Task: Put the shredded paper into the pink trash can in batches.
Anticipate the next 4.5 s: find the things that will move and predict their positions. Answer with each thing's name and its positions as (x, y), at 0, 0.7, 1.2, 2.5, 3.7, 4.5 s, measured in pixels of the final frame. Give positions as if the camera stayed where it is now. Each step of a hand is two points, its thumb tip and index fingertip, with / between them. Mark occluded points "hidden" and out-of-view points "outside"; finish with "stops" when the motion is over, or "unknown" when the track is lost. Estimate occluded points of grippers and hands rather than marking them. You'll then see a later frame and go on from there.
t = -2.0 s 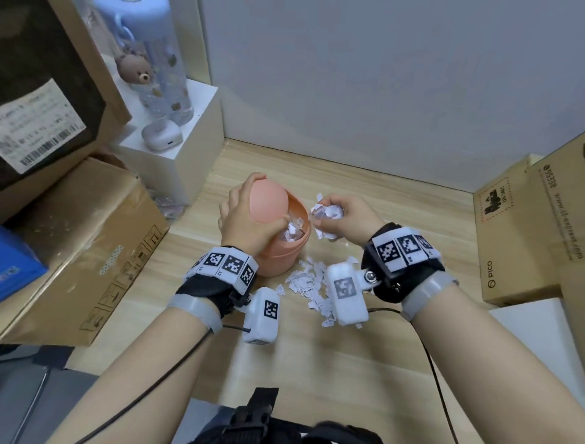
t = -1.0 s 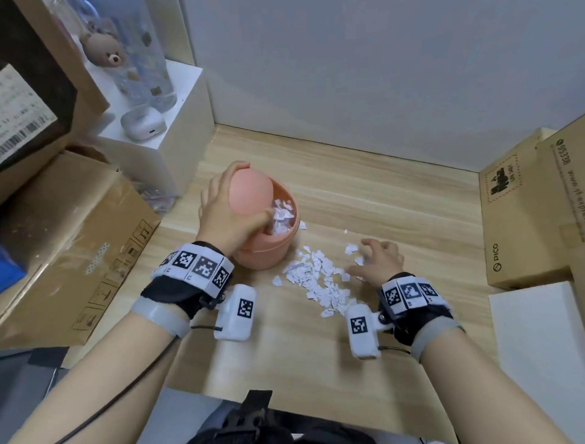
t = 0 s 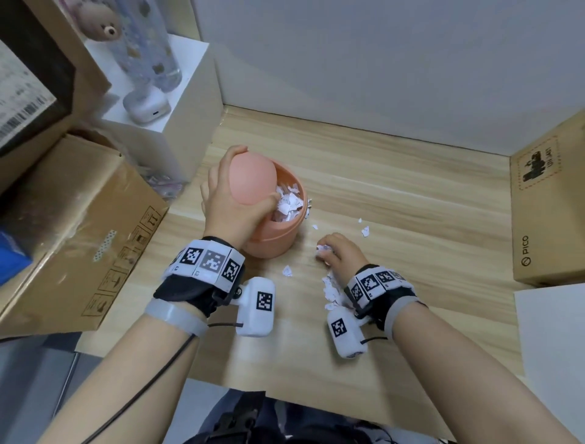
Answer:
pink trash can swing lid: (252, 178) (253, 177) (250, 176) (242, 159) (240, 160) (246, 173)
bunch of white paper shreds: (324, 250) (245, 199) hidden hidden hidden hidden
left hand: (275, 195)/(249, 147) (277, 196)/(249, 145) (276, 194)/(249, 145) (266, 175)/(238, 129) (264, 176)/(236, 130) (272, 190)/(242, 144)
right hand: (318, 248)/(316, 248) (304, 137)/(278, 166) (262, 209)/(270, 227) (281, 239)/(290, 225) (324, 248)/(316, 231) (318, 290)/(322, 256)

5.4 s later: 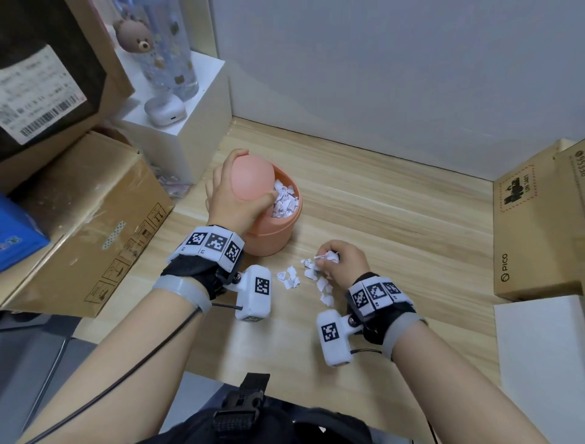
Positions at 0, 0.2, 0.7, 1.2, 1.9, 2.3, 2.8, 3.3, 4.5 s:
bunch of white paper shreds: (328, 258) (319, 200) (282, 200) hidden hidden hidden hidden hidden hidden
bunch of white paper shreds: hidden (288, 277) (288, 277) (288, 277) (294, 272) (286, 276) (312, 271) (287, 187) hidden
right hand: (320, 260)/(319, 260) (303, 204)/(306, 200) (298, 183)/(281, 177) (323, 305)/(322, 267) (296, 273)/(300, 264) (281, 288)/(286, 271) (302, 278)/(302, 276) (283, 188)/(284, 183) (316, 213)/(314, 200)

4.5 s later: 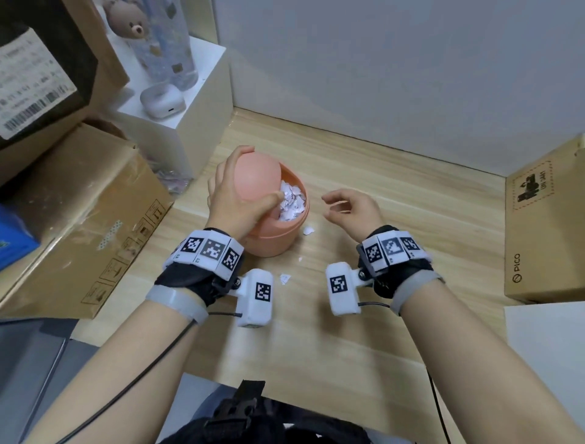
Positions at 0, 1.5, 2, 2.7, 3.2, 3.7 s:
right hand: (322, 213)/(320, 199) (326, 229)/(324, 228) (311, 194)/(310, 192) (300, 271)/(305, 272) (301, 191)/(294, 190) (277, 253)/(274, 204)

